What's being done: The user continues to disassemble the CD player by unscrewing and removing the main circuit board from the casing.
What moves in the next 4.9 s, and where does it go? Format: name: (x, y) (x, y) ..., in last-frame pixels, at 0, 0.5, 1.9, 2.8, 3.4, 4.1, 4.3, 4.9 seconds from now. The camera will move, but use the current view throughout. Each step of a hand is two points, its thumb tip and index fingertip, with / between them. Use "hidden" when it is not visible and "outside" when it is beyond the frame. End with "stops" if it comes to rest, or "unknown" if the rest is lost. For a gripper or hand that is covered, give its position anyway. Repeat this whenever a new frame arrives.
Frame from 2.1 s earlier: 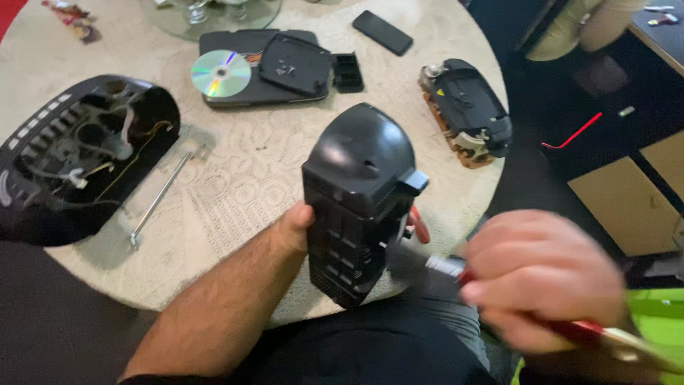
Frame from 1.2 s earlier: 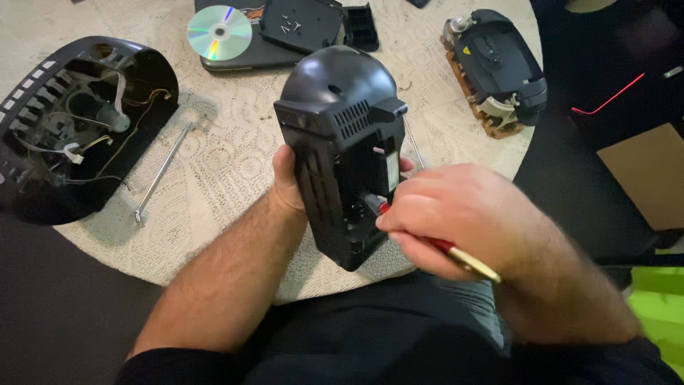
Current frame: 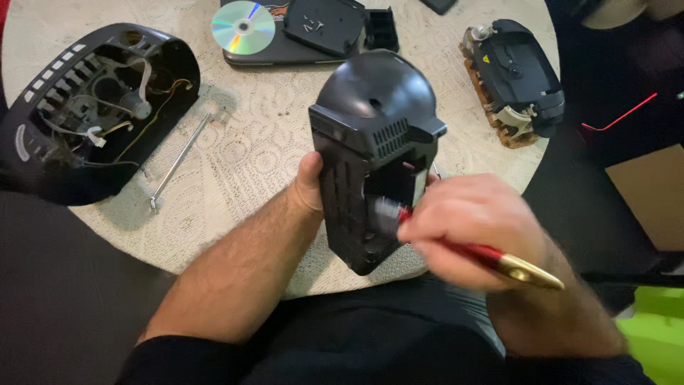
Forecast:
black rear casing with battery compartment: (374, 160) (375, 159) (361, 143) (355, 136) (343, 130) (336, 124) (336, 126) (341, 128)
red-handled paintbrush: (460, 244) (434, 236) (488, 256) (531, 209) (500, 258) (486, 235) (508, 234) (500, 232)
left hand: (312, 158)/(385, 147) (318, 155)/(383, 137) (318, 137)/(413, 126) (289, 124)/(383, 84) (269, 121)/(368, 81) (262, 119)/(363, 78) (264, 115)/(357, 78) (268, 120)/(369, 81)
right hand: (412, 238)/(404, 240) (386, 238)/(377, 233) (482, 276)/(471, 256) (518, 214)/(524, 203) (481, 265)/(477, 263) (460, 234)/(468, 234) (491, 250)/(492, 233) (471, 239)/(469, 232)

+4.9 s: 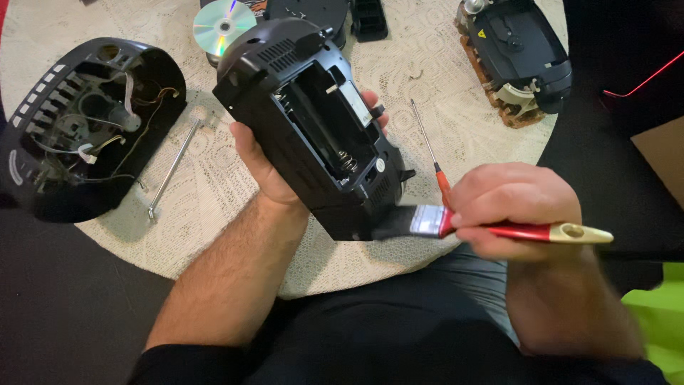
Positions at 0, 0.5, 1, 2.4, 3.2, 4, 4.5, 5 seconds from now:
black rear casing with battery compartment: (312, 128) (313, 131) (292, 122) (295, 121) (322, 112) (360, 155) (353, 146) (343, 199)
red-handled paintbrush: (486, 227) (467, 218) (447, 218) (451, 207) (453, 229) (549, 331) (580, 243) (501, 158)
left hand: (234, 127)/(337, 76) (237, 129)/(338, 76) (251, 128)/(304, 90) (287, 146)/(316, 96) (364, 184)/(315, 106) (385, 203)/(353, 115) (391, 185)/(380, 112) (362, 248)/(377, 175)
right hand: (455, 236)/(454, 228) (452, 223)/(453, 216) (432, 236)/(439, 217) (429, 202)/(440, 202) (438, 221)/(447, 217) (503, 316)/(504, 300) (564, 258)/(549, 234) (464, 205)/(479, 149)

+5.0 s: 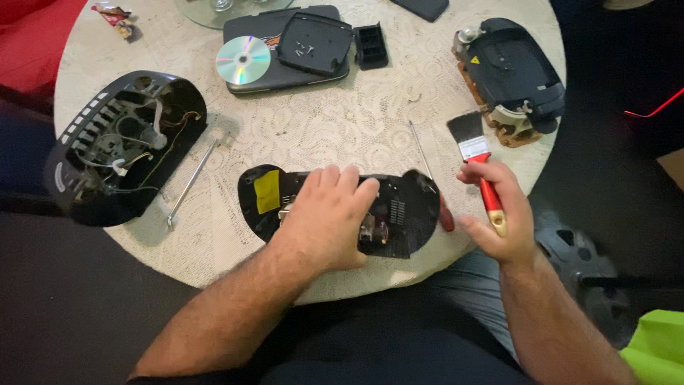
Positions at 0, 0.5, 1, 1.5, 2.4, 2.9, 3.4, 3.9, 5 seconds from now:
black rear casing with battery compartment: (340, 212) (356, 207) (347, 199) stops
red-handled paintbrush: (481, 173) (450, 164) (453, 168) (448, 143) stops
left hand: (357, 259)/(371, 189) (390, 262)/(379, 175) (259, 146)/(272, 130) (252, 136)/(262, 133) (268, 124)/(266, 126) (318, 175)/(310, 188) (319, 176)/(308, 199) (275, 151)/(268, 140) (290, 173)/(298, 174)
right hand: (452, 219)/(467, 166) (435, 189)/(439, 171) (432, 187)/(437, 175) (426, 210)/(438, 183) (448, 208)/(444, 179) (330, 188)/(332, 179) (337, 188)/(344, 189) (318, 208)/(328, 207) (318, 209)/(327, 212)

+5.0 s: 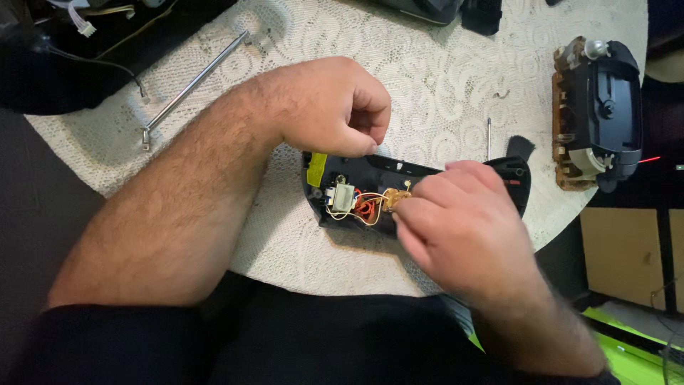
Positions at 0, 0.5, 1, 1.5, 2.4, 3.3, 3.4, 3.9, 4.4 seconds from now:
black rear casing with battery compartment: (395, 192) (395, 192) (395, 192) (403, 204) (399, 256) (467, 324) (486, 339) (653, 348) outside
left hand: (361, 142)/(371, 147) (367, 144)/(370, 145) (369, 135)/(372, 129) (375, 149)/(360, 133) (315, 341)/(333, 209) (358, 318)/(381, 226) (382, 293)/(402, 214) (573, 99)/(534, 95) (600, 113)/(595, 116)
right hand: (395, 210)/(403, 217) (413, 228)/(412, 217) (539, 206)/(552, 174) (482, 225)/(516, 179) (445, 281)/(486, 239) outside/(602, 350) outside/(607, 381) outside outside

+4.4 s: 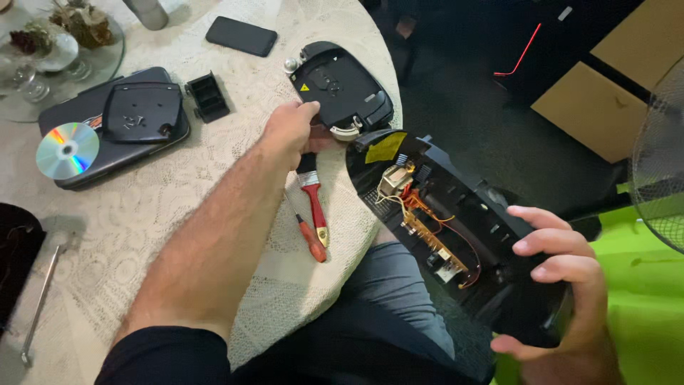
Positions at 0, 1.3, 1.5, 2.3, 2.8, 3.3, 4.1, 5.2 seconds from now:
black rear casing with battery compartment: (454, 235) (290, 126) (284, 129) (271, 133) stops
CD mechanism with main circuit board: (340, 91) (172, 193) (182, 197) (234, 288) (203, 259) (208, 259) (209, 276) (221, 289)
left hand: (317, 105)/(322, 106) (122, 233)/(127, 220) (134, 234)/(135, 230) (179, 278)/(205, 261) (73, 275)/(165, 258) (56, 330)/(151, 239) (134, 278)/(175, 249) (145, 298)/(171, 277)
right hand: (496, 350)/(538, 277) (328, 189)/(341, 139) (333, 197)/(336, 128) (251, 293)/(224, 236) (227, 264)/(226, 191) (247, 240)/(256, 205) (250, 259)/(247, 247) (241, 201)/(236, 173)

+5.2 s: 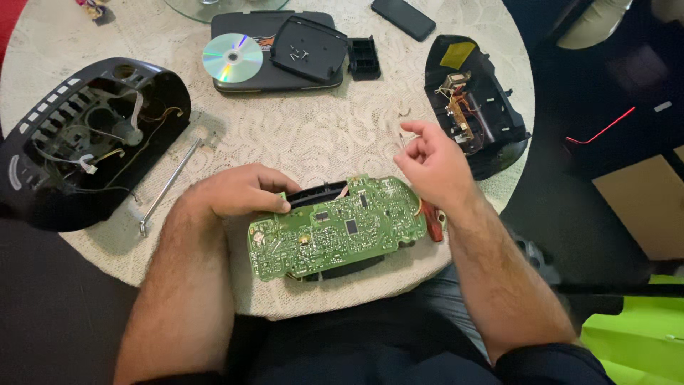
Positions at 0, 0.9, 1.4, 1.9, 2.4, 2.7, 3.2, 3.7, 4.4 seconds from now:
orange-handled screwdriver: (430, 214) (424, 190) (468, 122) (437, 115) (426, 115) (420, 121) (429, 121) (426, 111) (439, 129)
left hand: (287, 210)/(305, 201) (292, 205)/(303, 184) (305, 213)/(289, 211) (309, 215)/(286, 205) (308, 193)/(293, 198) (307, 201)/(288, 200) (298, 195)/(291, 209) (278, 205)/(284, 213) (277, 202)/(289, 209)
right hand: (398, 157)/(401, 130) (434, 224)/(421, 210) (488, 112)/(502, 86) (465, 95)/(510, 49) (446, 106)/(490, 66) (437, 110)/(481, 73) (458, 87)/(480, 49) (456, 71)/(465, 42) (521, 81)/(499, 80)

